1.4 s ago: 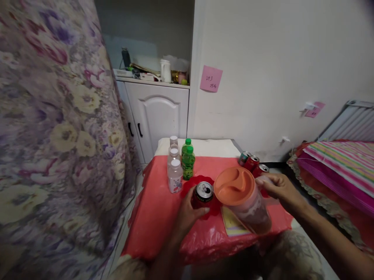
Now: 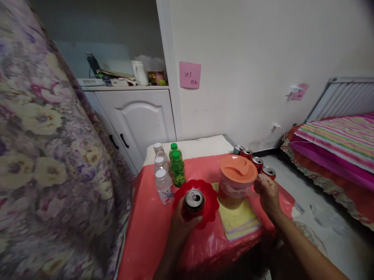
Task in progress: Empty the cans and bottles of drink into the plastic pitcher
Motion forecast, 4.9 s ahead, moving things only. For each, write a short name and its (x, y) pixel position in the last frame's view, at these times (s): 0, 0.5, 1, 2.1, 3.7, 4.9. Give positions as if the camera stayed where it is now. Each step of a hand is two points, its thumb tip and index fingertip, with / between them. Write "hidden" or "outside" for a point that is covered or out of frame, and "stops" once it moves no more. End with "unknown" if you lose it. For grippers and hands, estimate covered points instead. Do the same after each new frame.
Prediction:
red and black soda can: (193, 205) (196, 207) (196, 208) (232, 225) (281, 186) (280, 194)
left hand: (201, 216)/(189, 195) (204, 218)/(191, 195) (203, 216)/(192, 194) (201, 211)/(199, 196) (204, 210)/(199, 200) (190, 210)/(184, 202)
right hand: (258, 176)/(259, 186) (268, 198)/(271, 188) (202, 224)/(204, 198) (223, 249)/(228, 206) (271, 190)/(279, 181) (259, 209)/(255, 203)

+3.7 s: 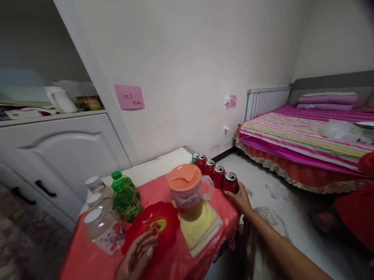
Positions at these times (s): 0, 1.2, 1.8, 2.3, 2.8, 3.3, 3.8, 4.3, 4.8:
red and black soda can: (230, 184) (227, 192) stops
clear plastic bottle with white printed label: (106, 233) (106, 233) (106, 233) (96, 244) (84, 258) (90, 262) (127, 243) (141, 243) (142, 242)
white bottle cap: (93, 215) (93, 215) (93, 215) (80, 227) (63, 241) (68, 241) (131, 223) (139, 234) (144, 232)
left hand: (151, 245)/(151, 234) (132, 255)/(130, 247) (109, 246)/(89, 240) unknown
right hand: (226, 190)/(231, 179) (218, 214)/(216, 209) (218, 213)/(218, 210) (217, 215)/(217, 212) (216, 216)/(216, 214) (214, 215)/(213, 216) (190, 237)/(190, 241) (147, 239)/(147, 218) (147, 238)/(147, 225)

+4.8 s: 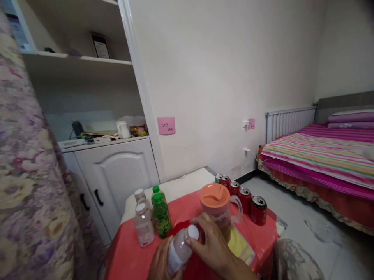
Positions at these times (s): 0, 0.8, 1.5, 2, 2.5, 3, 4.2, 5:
plastic pitcher with orange lid: (216, 206) (216, 206) (216, 206) (216, 206) (216, 206) (216, 206) (216, 206) (208, 212)
clear plastic bottle with white printed label: (180, 251) (182, 253) (184, 252) (185, 253) (182, 251) (180, 248) (178, 241) (178, 244)
white bottle cap: (192, 233) (193, 232) (194, 233) (195, 232) (208, 237) (256, 236) (252, 240) (252, 240)
left hand: (177, 260)/(173, 239) (180, 270)/(177, 239) (183, 271)/(179, 238) (185, 274)/(181, 239) (185, 268)/(178, 236) (186, 254)/(176, 233) (184, 247)/(173, 227) (185, 255)/(175, 232)
right hand: (190, 243)/(189, 231) (189, 241)/(190, 233) (192, 245)/(190, 230) (192, 243)/(190, 229) (205, 244)/(204, 226) (254, 239)/(255, 233) (245, 213)/(243, 206) unknown

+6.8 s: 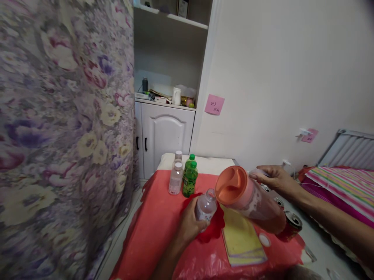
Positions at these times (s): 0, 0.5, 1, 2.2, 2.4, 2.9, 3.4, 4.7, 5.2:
plastic pitcher with orange lid: (249, 198) (249, 196) (252, 193) (257, 191) (258, 191) (258, 191) (258, 192) (256, 194) (255, 194)
right hand: (250, 173)/(263, 183) (248, 173)/(258, 181) (250, 170)/(262, 178) (254, 167)/(264, 175) (255, 167)/(265, 174) (253, 166)/(261, 175) (253, 166)/(261, 175) (251, 169)/(260, 178) (249, 170)/(257, 178)

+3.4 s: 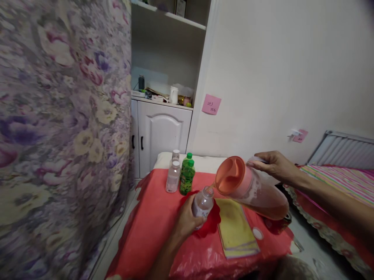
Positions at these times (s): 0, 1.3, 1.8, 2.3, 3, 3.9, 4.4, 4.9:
plastic pitcher with orange lid: (252, 187) (250, 189) (249, 190) (243, 197) (248, 201) (246, 198) (243, 202) (243, 202)
white bottle cap: (257, 233) (257, 233) (257, 233) (257, 233) (257, 233) (257, 233) (260, 231) (267, 241)
left hand: (202, 219)/(202, 196) (203, 220)/(203, 196) (203, 220)/(203, 196) (204, 220)/(202, 195) (206, 217)/(202, 195) (209, 215)/(201, 194) (211, 214)/(203, 195) (211, 217)/(203, 195)
right hand: (247, 163)/(255, 172) (246, 166)/(254, 174) (244, 167)/(252, 174) (247, 170)/(260, 181) (267, 180)/(275, 195) (266, 199)/(262, 200) (263, 236)/(263, 226) (266, 243)/(266, 240)

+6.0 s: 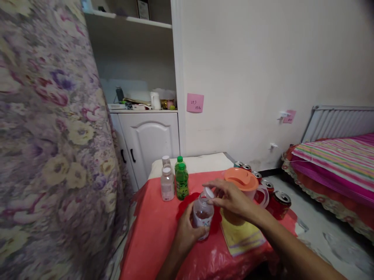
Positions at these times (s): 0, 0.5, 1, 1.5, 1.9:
right hand: (209, 203)/(202, 189) (212, 199)/(197, 199) (207, 203)/(202, 196) (210, 202)/(201, 197) (211, 193)/(200, 195)

